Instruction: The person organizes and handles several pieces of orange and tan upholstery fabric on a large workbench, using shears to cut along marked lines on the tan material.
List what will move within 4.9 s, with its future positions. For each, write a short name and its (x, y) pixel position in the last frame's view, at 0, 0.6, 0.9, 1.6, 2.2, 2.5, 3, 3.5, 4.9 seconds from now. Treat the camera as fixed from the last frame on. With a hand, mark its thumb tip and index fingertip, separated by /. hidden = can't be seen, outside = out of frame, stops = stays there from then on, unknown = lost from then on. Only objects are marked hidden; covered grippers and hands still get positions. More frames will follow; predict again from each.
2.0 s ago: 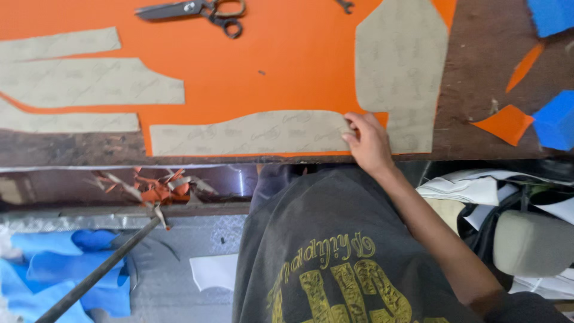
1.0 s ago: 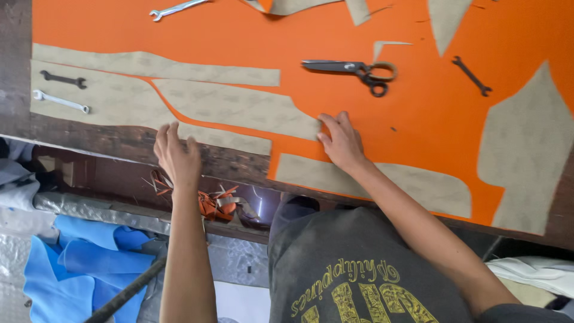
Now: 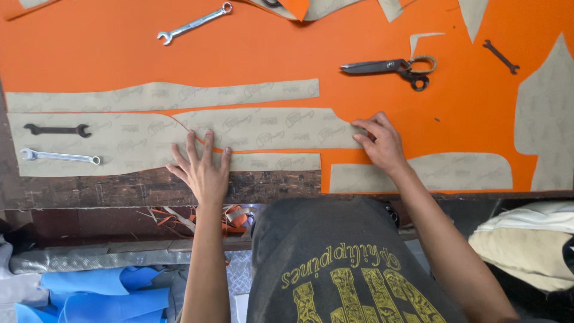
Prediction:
long tan fabric piece with notched end: (267, 128) (370, 146) stops
black shears with wrapped handle: (393, 66) (393, 66) (393, 66) (363, 42) (364, 15) stops
black shears with brass pivot: hidden outside outside (240, 4) outside stops
tan trapezoid fabric piece with pointed tip: (473, 14) (473, 14) (473, 14) (473, 14) (496, 2) (468, 45) (456, 149) (453, 143) (454, 153)
left hand: (229, 151)/(211, 133) (252, 128)/(245, 110) (268, 76)/(269, 57) (299, 35)/outside (292, 33)/(279, 11) (386, 109)/(385, 86) (469, 167)/(479, 142) (463, 160)/(462, 137) (423, 168)/(423, 157)
right hand: (353, 136)/(354, 124) (428, 145)/(437, 133) (423, 119)/(446, 92) (386, 43)/(381, 27) (495, 54)/(509, 54) (493, 117)/(498, 113) (550, 152)/(552, 138) outside (532, 168)/(532, 136)

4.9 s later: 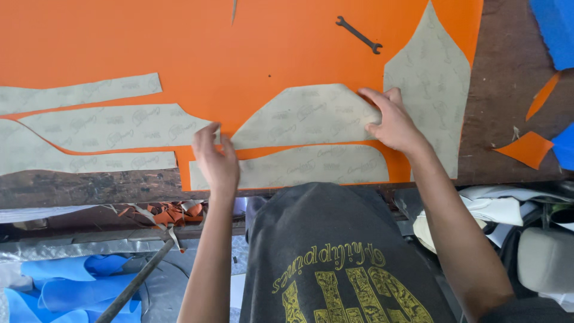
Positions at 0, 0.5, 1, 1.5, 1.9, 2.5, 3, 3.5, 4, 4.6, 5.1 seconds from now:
tan trapezoid fabric piece with pointed tip: (305, 117) (311, 113) (313, 112) (319, 109) (277, 148) stops
long orange and tan fabric piece with curved tip: outside outside outside outside outside outside outside outside outside (302, 49) (318, 66)
left hand: (224, 137)/(218, 126) (278, 141)/(276, 123) (300, 143)/(301, 121) (290, 137)/(286, 117) (265, 167)/(260, 152) (211, 244)/(208, 231) (138, 93)/(100, 63) outside outside (179, 58)/(169, 34) (303, 28)/(337, 13)
right hand: (368, 128)/(364, 91) (370, 120)/(381, 89) (378, 117)/(385, 91) (384, 123)/(384, 97) (397, 121)/(398, 108) (302, 149)/(305, 149) (233, 117)/(234, 93) outside outside (316, 128)/(309, 130) (339, 147)/(345, 136)

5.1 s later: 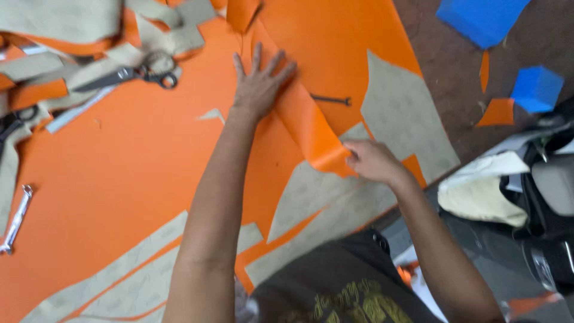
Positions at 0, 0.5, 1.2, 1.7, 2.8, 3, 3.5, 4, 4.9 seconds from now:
long orange and tan fabric piece with curved tip: (300, 112) (289, 76) (138, 8) stops
left hand: (270, 94)/(291, 71) (307, 126)/(295, 90) (164, 99)/(129, 89) (157, 97)/(129, 85) (157, 99)/(134, 90) (166, 101)/(139, 88) (162, 100)/(136, 88) (165, 100)/(141, 89) (160, 104)/(135, 91)
right hand: (349, 163)/(348, 153) (320, 124)/(318, 127) (296, 84)/(284, 74) outside outside outside outside outside outside

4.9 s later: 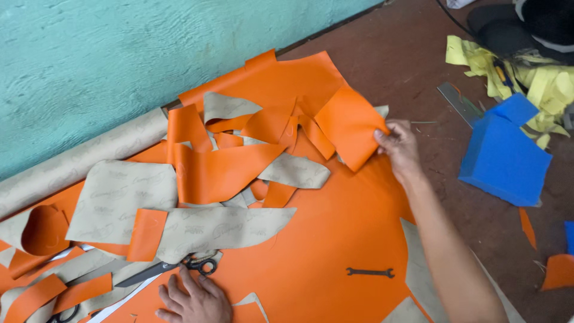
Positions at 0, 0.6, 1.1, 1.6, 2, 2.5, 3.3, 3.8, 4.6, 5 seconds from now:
large angular tan and orange fabric piece: (350, 126) (351, 145) (351, 145) (351, 145) (345, 137) (356, 133) (321, 303) outside outside outside
orange and tan fabric piece with white chalk mark: (221, 196) (224, 209) (220, 277) (223, 282) (206, 277) stops
narrow pointed orange and tan fabric strip: (312, 133) (312, 133) (312, 133) (312, 133) (312, 133) (327, 138) (325, 277) outside (291, 256) (291, 256)
left hand: (202, 276)/(182, 268) (202, 281)/(181, 273) (208, 284)/(175, 276) (206, 281)/(180, 282) (198, 281)/(171, 287) (270, 285)/(243, 273) outside outside outside outside
right hand: (373, 131)/(376, 130) (250, 242)/(241, 232) (289, 274)/(286, 254) (273, 256)/(264, 235) (362, 172)/(369, 166) (365, 169)/(372, 163) outside outside outside outside

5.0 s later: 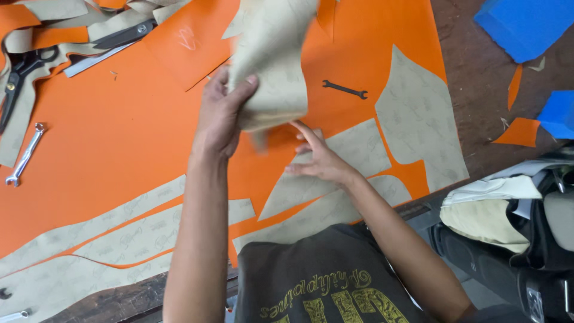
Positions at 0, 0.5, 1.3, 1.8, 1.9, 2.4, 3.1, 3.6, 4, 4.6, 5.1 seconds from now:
large angular tan and orange fabric piece: (269, 58) (270, 138) (271, 134) (270, 136) (270, 133) (267, 132) (272, 130) (271, 130) (274, 130) (263, 113) (263, 113)
small black wrench: (345, 89) (345, 89) (340, 84) (354, 64) stops
left hand: (254, 84)/(251, 74) (210, 176)/(181, 166) (281, 166)/(273, 144) (283, 165)/(276, 144) (269, 162)/(259, 141) (198, 183)/(189, 163) (283, 174)/(274, 152) (286, 174)/(277, 154) (287, 175)/(277, 153) (285, 177)/(274, 157) (283, 208)/(275, 192)
right hand: (290, 169)/(294, 127) (334, 119)/(335, 108) (343, 88)/(347, 86) (352, 125)/(350, 103) (353, 119)/(351, 103) (363, 111)/(362, 101) (392, 139)/(373, 113) (388, 137)/(369, 115) (387, 135)/(375, 114) (395, 143)/(396, 124) (417, 136)/(419, 121)

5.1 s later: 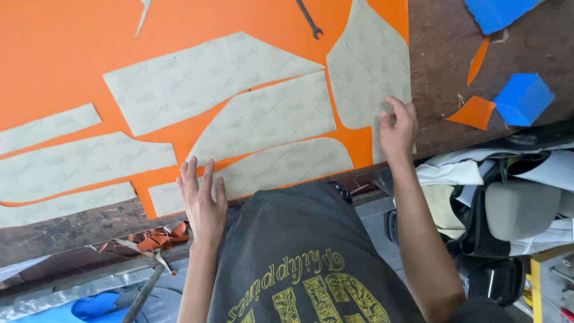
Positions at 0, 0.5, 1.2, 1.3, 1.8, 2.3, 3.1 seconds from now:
small black wrench: (307, 15) (307, 15) (307, 15) (307, 15) outside (292, 43) (327, 85)
broad tan fabric piece with peak and tab: (370, 70) (370, 70) (435, 67) (450, 59) (558, 14) stops
left hand: (220, 179)/(212, 160) (223, 172)/(220, 152) (364, 115)/(379, 95) (377, 111)/(387, 88) (303, 26)/(319, 7) (283, 29)/(285, 30) (320, 87)/(317, 87)
right hand: (381, 114)/(384, 97) (407, 140)/(416, 128) (417, 141)/(422, 140) (419, 140)/(422, 140) (433, 123)/(432, 123) (429, 130)/(431, 126) (366, 134)/(364, 121)

